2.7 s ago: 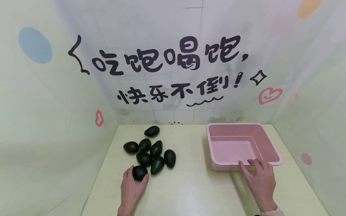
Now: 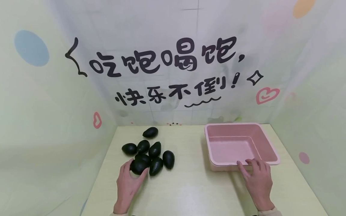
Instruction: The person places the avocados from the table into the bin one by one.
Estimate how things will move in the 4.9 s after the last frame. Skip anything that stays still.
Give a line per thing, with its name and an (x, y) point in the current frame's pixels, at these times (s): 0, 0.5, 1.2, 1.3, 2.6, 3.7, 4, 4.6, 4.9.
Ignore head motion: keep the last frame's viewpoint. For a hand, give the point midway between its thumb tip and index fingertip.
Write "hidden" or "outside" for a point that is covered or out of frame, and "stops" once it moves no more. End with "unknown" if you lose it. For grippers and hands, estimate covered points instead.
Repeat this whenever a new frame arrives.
dark green avocado: (138, 167) (139, 165) (140, 160) (140, 160) (143, 153) (149, 149) (150, 148) (154, 147) (156, 146)
left hand: (136, 164) (136, 162) (137, 157) (137, 157) (141, 151) (147, 147) (148, 146) (151, 144) (153, 144)

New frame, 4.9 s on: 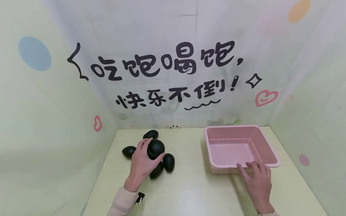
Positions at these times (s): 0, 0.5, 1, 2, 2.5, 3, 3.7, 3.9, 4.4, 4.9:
dark green avocado: (156, 148) (160, 147) (165, 146) (177, 151) (183, 150) (188, 148) (194, 148) (196, 148) (202, 148) (204, 148)
left hand: (153, 146) (157, 144) (163, 144) (175, 149) (181, 148) (187, 147) (192, 147) (194, 146) (200, 147) (203, 148)

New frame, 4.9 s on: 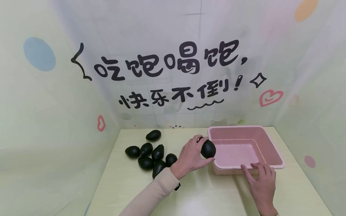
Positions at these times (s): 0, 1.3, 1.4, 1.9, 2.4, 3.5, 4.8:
dark green avocado: (208, 149) (216, 147) (216, 148) (218, 150) (219, 151) (231, 153) (231, 153)
left hand: (206, 148) (214, 149) (214, 150) (219, 150) (219, 151) (220, 150) (208, 147)

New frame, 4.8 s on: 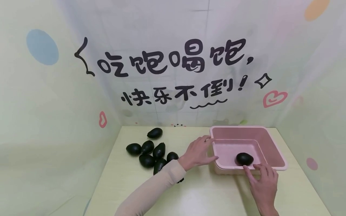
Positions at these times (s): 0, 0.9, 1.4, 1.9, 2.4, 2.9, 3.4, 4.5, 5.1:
left hand: (211, 147) (203, 149) (197, 149) (192, 149) (185, 148) (178, 150) (175, 153) (172, 158) (172, 159)

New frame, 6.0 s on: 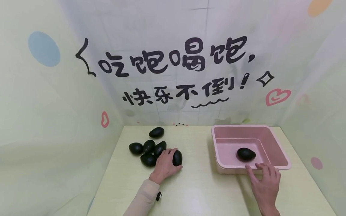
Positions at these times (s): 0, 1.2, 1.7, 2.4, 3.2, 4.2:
dark green avocado: (177, 158) (181, 151) (185, 149) (189, 147) (199, 146) (207, 145)
left hand: (175, 157) (180, 149) (183, 148) (187, 146) (197, 145) (206, 145)

